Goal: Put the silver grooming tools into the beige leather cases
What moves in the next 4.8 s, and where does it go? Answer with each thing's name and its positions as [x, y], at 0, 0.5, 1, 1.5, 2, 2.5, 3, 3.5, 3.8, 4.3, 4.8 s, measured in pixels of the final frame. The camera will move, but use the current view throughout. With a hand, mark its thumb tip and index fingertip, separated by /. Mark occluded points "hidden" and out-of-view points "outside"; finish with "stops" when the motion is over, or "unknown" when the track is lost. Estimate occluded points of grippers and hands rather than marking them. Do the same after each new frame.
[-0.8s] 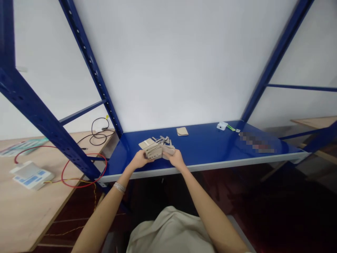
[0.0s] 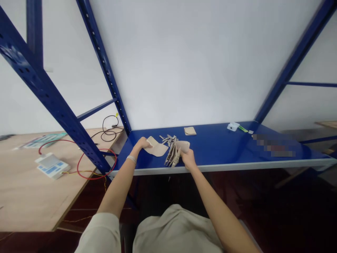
stack of beige leather cases: [175, 153] [164, 149] [166, 150] [164, 148] [162, 148] [163, 150] [163, 150] [162, 151] [163, 151] stops
left hand: [152, 146]/[150, 142] [161, 153]/[159, 143] [165, 156]/[159, 145] [164, 152]/[152, 145] [164, 152]/[156, 147] [165, 155]/[162, 148] [163, 153]/[160, 150] [161, 153]/[159, 151] [163, 155]/[159, 150] [160, 154]/[158, 149] [163, 156]/[159, 150]

